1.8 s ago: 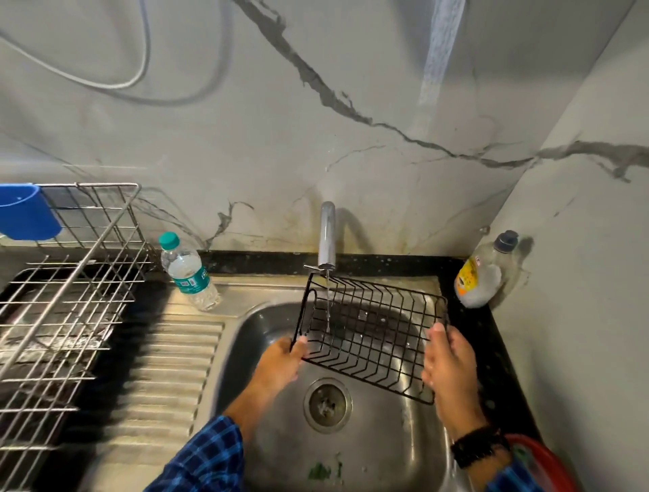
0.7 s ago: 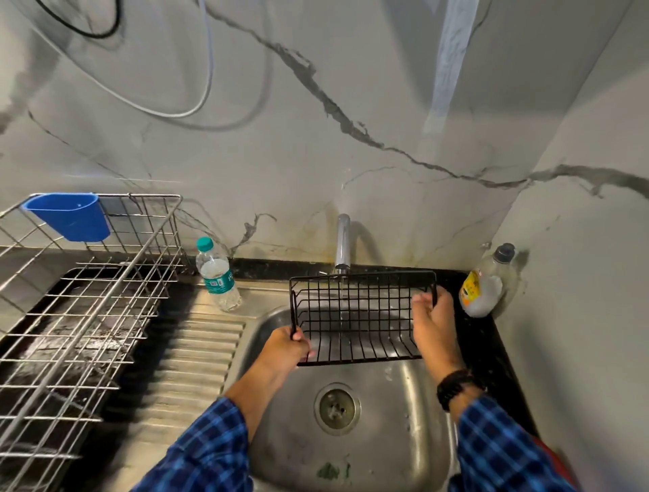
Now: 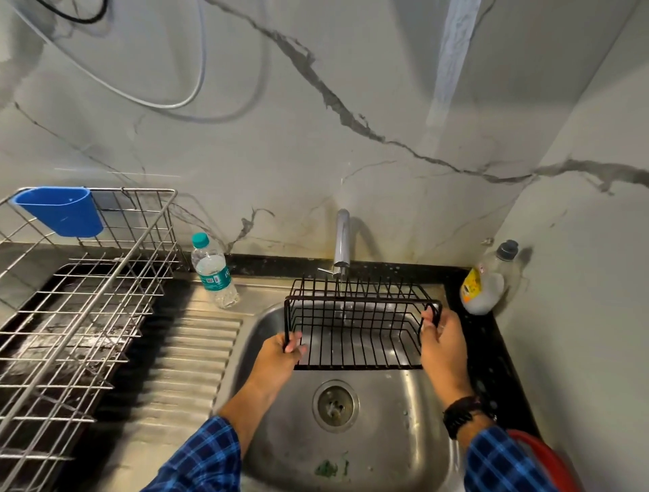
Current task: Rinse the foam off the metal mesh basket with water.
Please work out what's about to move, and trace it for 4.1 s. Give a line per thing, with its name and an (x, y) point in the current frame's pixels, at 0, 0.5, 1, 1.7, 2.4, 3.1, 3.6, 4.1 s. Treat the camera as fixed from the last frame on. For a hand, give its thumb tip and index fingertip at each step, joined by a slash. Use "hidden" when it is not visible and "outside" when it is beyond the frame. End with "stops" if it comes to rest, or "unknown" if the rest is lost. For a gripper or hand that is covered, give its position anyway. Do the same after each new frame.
black wire mesh basket: (360, 325) (354, 324) (364, 317) (346, 314) (348, 300) (341, 304) (367, 265) (358, 262)
left hand: (300, 353)/(287, 354) (290, 355)/(281, 359) (299, 348)/(289, 349) (287, 343)/(279, 345) (297, 326)/(294, 324) (281, 281)/(290, 302) (299, 249)/(306, 271) (294, 250)/(302, 272)
right hand: (428, 313)/(426, 313) (424, 338)/(429, 319) (433, 323)/(437, 310) (411, 324)/(414, 298) (401, 283)/(404, 279) (318, 329)/(317, 328) (369, 307)/(380, 300) (370, 311)/(378, 289)

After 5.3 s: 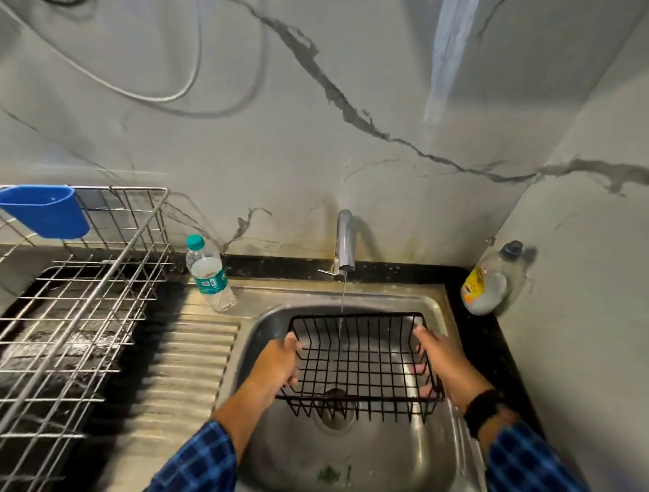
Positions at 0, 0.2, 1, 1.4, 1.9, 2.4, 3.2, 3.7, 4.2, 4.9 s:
black wire mesh basket: (359, 365) (357, 367) (337, 347) (373, 338) (381, 333) (370, 326) (387, 358) (364, 336) (348, 347) (338, 333)
left hand: (288, 331)/(304, 351) (291, 320)/(306, 345) (260, 324)/(264, 347) (318, 301)/(314, 315) (332, 306)/(321, 276) (376, 330)/(353, 336) (361, 324)/(372, 318) (327, 296)/(355, 315) (311, 322)/(335, 327) (285, 325)/(312, 322)
right hand: (417, 326)/(412, 333) (385, 324)/(391, 302) (377, 302)/(380, 314) (414, 318)/(423, 306) (403, 322)/(425, 298) (398, 337)/(412, 296) (404, 356)/(430, 324) (368, 387)/(378, 342) (367, 308)/(361, 312) (391, 362)/(406, 325)

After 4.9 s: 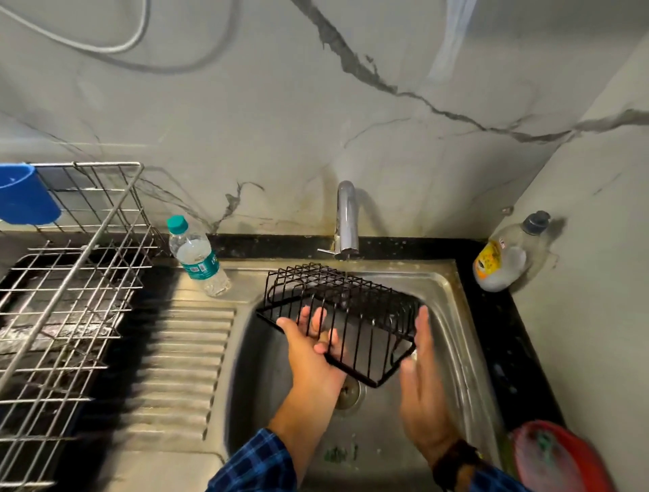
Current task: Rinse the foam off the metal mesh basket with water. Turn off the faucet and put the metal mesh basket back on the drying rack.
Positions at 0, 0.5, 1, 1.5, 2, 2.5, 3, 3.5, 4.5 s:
black wire mesh basket: (342, 320) (342, 354) (332, 354) (379, 366) hidden hidden hidden hidden outside
left hand: (283, 313)/(313, 309) (279, 337)/(306, 364) (313, 333)/(318, 353) (381, 397)/(369, 374) unknown
right hand: (401, 352)/(417, 311) (342, 266)/(346, 280) (370, 283)/(356, 281) (432, 392)/(423, 392) unknown

